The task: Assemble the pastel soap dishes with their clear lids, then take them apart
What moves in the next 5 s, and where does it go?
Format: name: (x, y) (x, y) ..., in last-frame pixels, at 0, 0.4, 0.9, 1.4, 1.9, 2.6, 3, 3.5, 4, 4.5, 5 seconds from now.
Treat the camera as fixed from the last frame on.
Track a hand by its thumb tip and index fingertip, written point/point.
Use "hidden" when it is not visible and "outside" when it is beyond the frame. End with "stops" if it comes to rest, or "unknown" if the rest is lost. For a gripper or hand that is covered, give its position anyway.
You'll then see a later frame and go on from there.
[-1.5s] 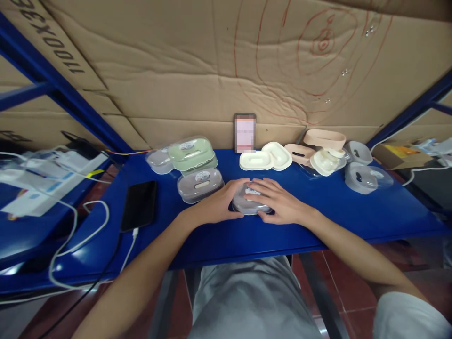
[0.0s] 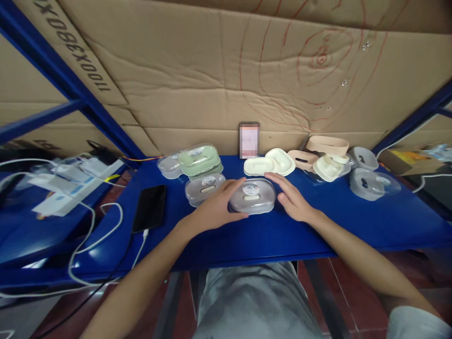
large gray soap dish: (252, 198) (155, 187) (168, 193) (163, 195) stops
clear lid with sticker: (251, 191) (152, 181) (166, 187) (162, 188) stops
cream soap dish base: (258, 166) (258, 166) (258, 170) (258, 191) (259, 198) (254, 203) (256, 207) (259, 210) (253, 205) (262, 215) (264, 220)
large pink soap dish insert: (328, 145) (328, 145) (328, 145) (328, 145) (328, 145) (257, 191) (260, 192) (258, 198) (251, 192) (261, 202) (264, 205)
cream soap dish base: (281, 161) (281, 161) (281, 161) (283, 170) (279, 180) stops
pink soap dish insert: (302, 159) (302, 159) (302, 159) (302, 159) (299, 159) (277, 160) (277, 160) (277, 160) (274, 160) (267, 170) (267, 170)
cream soap dish base: (328, 169) (328, 169) (328, 169) (328, 169) (328, 169) (328, 169) (328, 169) (328, 169) (328, 169) (316, 178) (324, 178)
left hand: (247, 216)/(247, 180) (164, 199)/(129, 175) (187, 198)/(168, 175) (249, 200)/(253, 200) (250, 208)/(252, 207) (253, 207)/(258, 186) (254, 210)/(260, 191) (250, 213)/(256, 200) (244, 206)/(252, 194) (253, 216)/(260, 212) (256, 221)/(266, 200)
right hand: (276, 197)/(264, 175) (266, 191)/(261, 175) (268, 188)/(265, 179) (278, 182)/(276, 176) (300, 169)/(296, 160) (261, 208)/(252, 198) (261, 210)/(247, 202) (277, 183)/(269, 177) (271, 177)/(270, 163) (303, 166)/(303, 155) (318, 157)/(330, 143)

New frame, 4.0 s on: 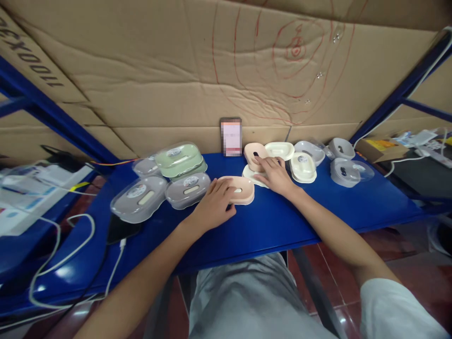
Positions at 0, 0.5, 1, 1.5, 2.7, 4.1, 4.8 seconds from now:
cream soap dish base: (239, 202) (247, 212) (250, 217) (245, 213) (246, 213) hidden hidden
large pink soap dish insert: (236, 189) (245, 199) (249, 202) (244, 200) (244, 199) (160, 184) (161, 183)
clear lid with sticker: hidden hidden (310, 153) (244, 194) (244, 194) (155, 176) (157, 175)
pink soap dish insert: (256, 155) (250, 166) stops
left hand: (230, 204)/(238, 192) (240, 213)/(247, 209) (242, 218)/(251, 196) (242, 214)/(243, 177) (242, 217)/(243, 179) (170, 194)/(138, 174) (172, 191)/(136, 171)
right hand: (256, 173)/(254, 159) (286, 160)/(287, 149) (299, 151)/(310, 137) (252, 211)/(237, 191) (255, 203)/(244, 177) (261, 183)/(257, 169) (262, 184)/(257, 167)

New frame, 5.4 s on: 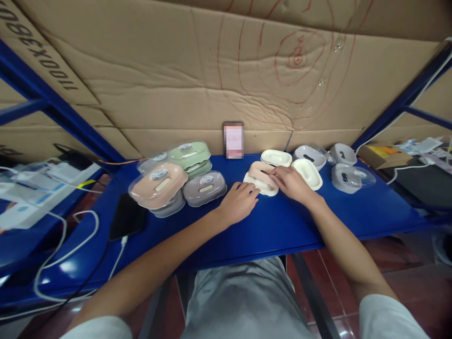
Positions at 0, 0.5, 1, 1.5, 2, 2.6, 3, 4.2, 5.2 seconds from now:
cream soap dish base: (261, 186) (254, 196) (255, 205) (259, 212) (255, 206) hidden hidden hidden hidden
pink soap dish insert: (263, 173) (253, 185) (255, 193) (258, 198) (254, 195) (253, 193) (256, 189) (209, 174) (204, 175)
clear lid with sticker: hidden hidden (294, 172) (287, 174) (256, 189) (254, 187) (257, 184) (209, 168) (206, 166)
cream soap dish base: (308, 173) (308, 173) (311, 176) (319, 186) (306, 193) (306, 193) (306, 193) (307, 193) (266, 200)
gray soap dish insert: (309, 157) (309, 157) (309, 157) (309, 157) (309, 157) (309, 157) (309, 157) (309, 157) (276, 176)
left hand: (257, 199)/(259, 193) (247, 200)/(250, 194) (249, 205)/(249, 203) (249, 213)/(252, 207) (250, 209)/(250, 171) (250, 204)/(249, 176) (249, 201)/(250, 173) (211, 190)/(213, 169) (263, 213)/(271, 202)
right hand: (271, 177)/(269, 179) (258, 205)/(249, 197) (290, 178)/(292, 167) (283, 182)/(287, 170) (258, 199)/(253, 185) (257, 205)/(244, 189) (258, 198)/(250, 176) (277, 182)/(279, 177) (274, 183)/(274, 182)

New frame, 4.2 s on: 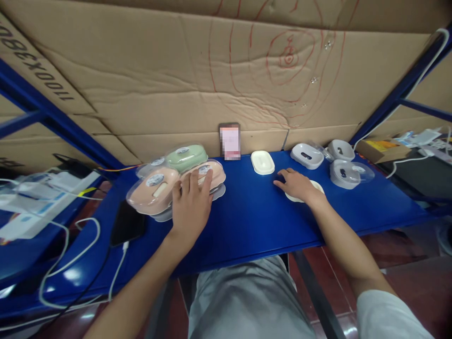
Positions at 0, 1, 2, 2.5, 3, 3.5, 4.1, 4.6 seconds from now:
cream soap dish base: (305, 191) (264, 200) (251, 204) (251, 205) (253, 207) stops
gray soap dish insert: (307, 155) (273, 176) (248, 193) (249, 193) (250, 194) stops
clear lid with sticker: hidden (307, 154) (307, 154) (307, 155) (301, 155) (297, 157) (283, 160) (284, 164)
left hand: (208, 193)/(209, 171) (262, 213)/(269, 201) (244, 207)/(246, 194) (243, 207)/(247, 193) (246, 209)/(246, 194) (247, 212)/(248, 193) (246, 214)/(242, 176) (247, 214)/(243, 177)
right hand: (274, 181)/(277, 176) (272, 182)/(271, 181) (259, 177)/(253, 170) (301, 159)/(309, 148) (304, 154)/(310, 149) (289, 169)/(294, 151) (280, 166)/(281, 151) (281, 175)/(289, 156)

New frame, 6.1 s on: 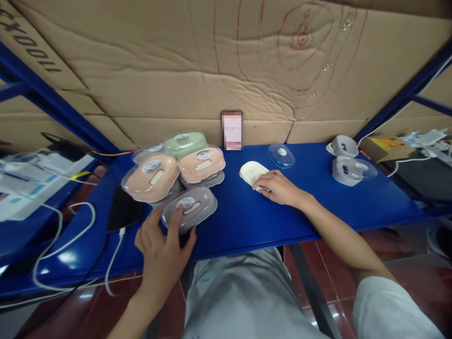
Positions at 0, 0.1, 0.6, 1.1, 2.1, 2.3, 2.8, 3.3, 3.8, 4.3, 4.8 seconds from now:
small cream soap dish base: (254, 174) (245, 187) (249, 186) (248, 188) (251, 190) (248, 193) (251, 195) (250, 196) (249, 196) (264, 158) (264, 158)
small gray soap dish insert: (347, 170) (347, 170) (347, 170) (345, 170) (301, 150) (252, 178) (248, 185) (248, 185) (247, 185) (263, 151) (263, 151)
small clear lid with sticker: (282, 155) (282, 155) (277, 155) (272, 159) (272, 159) (272, 159) (272, 159) (251, 177) (249, 179) (265, 146) (265, 146)
small clear lid with sticker: (364, 169) (364, 169) (364, 169) (364, 169) (364, 169) (364, 169) (364, 169) (364, 169) (364, 169) (306, 155) (280, 190)
left hand: (189, 229)/(183, 205) (203, 230)/(208, 208) (243, 201)/(255, 198) (240, 203)/(255, 200) (243, 201)/(251, 187) (243, 199)/(244, 174) (244, 198)/(248, 185) (244, 195)/(236, 170) (244, 196)/(238, 172) (244, 200)/(247, 179) (259, 215)/(268, 197)
right hand: (258, 190)/(252, 191) (261, 196)/(253, 198) (274, 167)/(278, 152) (326, 161)/(339, 155) (302, 163)/(305, 155) (263, 193)/(255, 184) (258, 188)/(250, 182) (266, 186)/(257, 169) (263, 194)/(252, 176) (301, 156)/(306, 150) (324, 152)/(328, 142)

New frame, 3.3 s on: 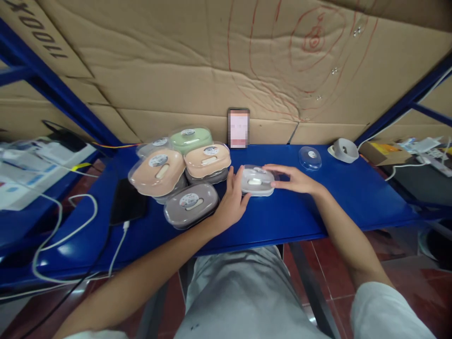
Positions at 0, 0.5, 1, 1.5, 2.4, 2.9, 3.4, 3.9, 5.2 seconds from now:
small cream soap dish base: (258, 193) (257, 193) (274, 156) stops
small gray soap dish insert: (257, 182) (256, 182) (274, 149) stops
small clear lid with sticker: (257, 175) (256, 176) (274, 145) stops
small clear lid with sticker: (310, 157) (310, 157) (310, 156) (284, 189) (252, 186) (244, 184) (244, 184) (242, 183) (264, 186)
small gray soap dish insert: (345, 150) (345, 150) (345, 150) (345, 148) (277, 170) (277, 170) (309, 168) (280, 175) (263, 190)
small cream soap dish base: (332, 151) (332, 151) (332, 151) (332, 151) (332, 150) (307, 189) (311, 189) (275, 190) (266, 202)
left hand: (248, 193)/(242, 167) (248, 194)/(243, 170) (248, 198)/(252, 177) (263, 212)/(272, 195) (247, 200)/(250, 186) (248, 199)/(255, 186) (247, 199)/(252, 185) (244, 196)/(250, 183) (262, 204)/(261, 179)
right hand: (271, 184)/(262, 168) (268, 192)/(257, 174) (303, 157)/(308, 151) (326, 154)/(330, 144) (317, 151)/(320, 146) (295, 183)/(288, 170) (324, 176)/(321, 171) (287, 187)/(281, 178) (276, 207)/(272, 183)

